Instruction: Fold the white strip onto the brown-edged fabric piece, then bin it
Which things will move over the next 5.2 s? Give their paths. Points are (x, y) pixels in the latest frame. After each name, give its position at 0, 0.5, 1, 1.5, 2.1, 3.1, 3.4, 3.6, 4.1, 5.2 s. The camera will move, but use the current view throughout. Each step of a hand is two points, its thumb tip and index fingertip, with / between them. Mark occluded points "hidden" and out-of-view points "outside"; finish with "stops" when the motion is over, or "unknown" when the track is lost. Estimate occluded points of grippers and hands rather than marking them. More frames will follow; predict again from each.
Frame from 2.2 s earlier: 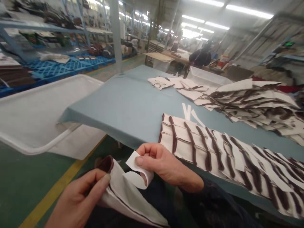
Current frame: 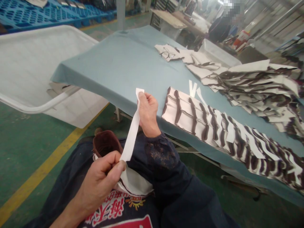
white strip: (133, 130) (138, 156) (132, 162) (124, 164) (124, 167) (122, 173) (120, 166) (121, 163) (119, 161) (119, 157)
brown-edged beige fabric piece: (124, 174) (120, 162) (114, 160) (110, 163) (110, 166) (107, 165) (107, 163) (106, 166) (103, 168) (103, 164)
left hand: (125, 161)/(115, 176) (116, 147)/(110, 168) (118, 159)/(117, 171) (119, 156)/(118, 162) (114, 155)/(112, 166) (110, 170)/(103, 178) (108, 161)/(98, 173) (109, 158)/(101, 173) (111, 155)/(106, 168) (108, 151)/(107, 164)
right hand: (137, 89)/(138, 95) (125, 143)/(133, 150) (119, 152)/(126, 157) (118, 154)/(117, 157) (111, 156)/(119, 163) (109, 162)/(117, 169) (110, 161)/(119, 166) (109, 163)/(117, 168) (107, 168)/(116, 170) (104, 159)/(118, 162)

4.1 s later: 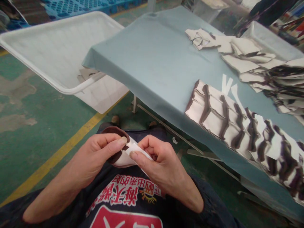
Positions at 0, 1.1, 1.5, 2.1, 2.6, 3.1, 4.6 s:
white strip: (140, 151) (138, 146) (137, 143) (134, 142) (136, 144) (130, 146) (140, 153)
brown-edged beige fabric piece: (124, 154) (124, 150) (124, 149) (123, 149) (123, 148) (123, 149) (131, 146)
left hand: (135, 143)/(126, 155) (130, 138)/(127, 151) (129, 137)/(125, 151) (128, 136)/(126, 148) (126, 135)/(124, 147) (124, 132)/(125, 145) (129, 140)/(125, 154)
right hand: (128, 155)/(137, 159) (124, 145)/(137, 151) (125, 143)/(138, 150) (121, 145)/(136, 151) (124, 144)/(131, 144) (128, 140)/(130, 148) (121, 147)/(138, 147)

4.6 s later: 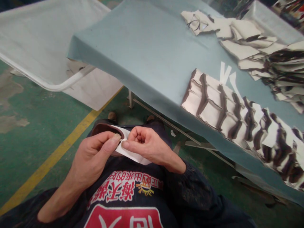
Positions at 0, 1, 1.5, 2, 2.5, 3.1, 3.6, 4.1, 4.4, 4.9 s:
white strip: (132, 152) (129, 174) (134, 179) (138, 180) (136, 179) (134, 180) (132, 179) (132, 181) (131, 186) (131, 183)
brown-edged beige fabric piece: (123, 145) (113, 157) (118, 149) (117, 150) (117, 148) (118, 154) (118, 155) (118, 151) stops
left hand: (120, 138)/(118, 153) (122, 147)/(119, 153) (120, 156)/(124, 149) (118, 158)/(118, 160) (120, 157)/(125, 164) (120, 154)/(119, 165) (119, 154)/(119, 161) (117, 152)/(127, 155) (114, 154)/(124, 159) (113, 154)/(124, 152)
right hand: (108, 148)/(131, 145) (112, 148)/(123, 151) (127, 154)/(125, 152) (110, 171)/(127, 157) (111, 172)/(128, 155) (122, 155)/(128, 153) (124, 156)/(128, 155) (129, 154)/(132, 155) (121, 163)/(127, 158) (127, 159)/(127, 156)

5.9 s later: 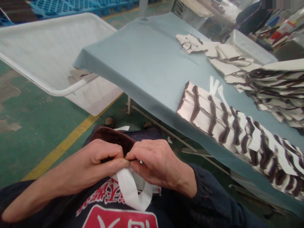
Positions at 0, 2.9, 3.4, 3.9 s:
white strip: (130, 192) (55, 89) (29, 68) (46, 36)
brown-edged beige fabric piece: (123, 151) (51, 98) (33, 79) (50, 47)
left hand: (125, 157)/(105, 173) (40, 74)/(33, 80) (5, 49)/(18, 68) (19, 24)/(26, 40)

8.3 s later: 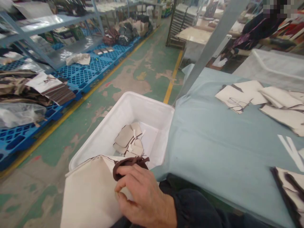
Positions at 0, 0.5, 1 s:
brown-edged beige fabric piece: (93, 193) outside outside
right hand: (116, 196)/(113, 197) (148, 193)/(149, 180) outside

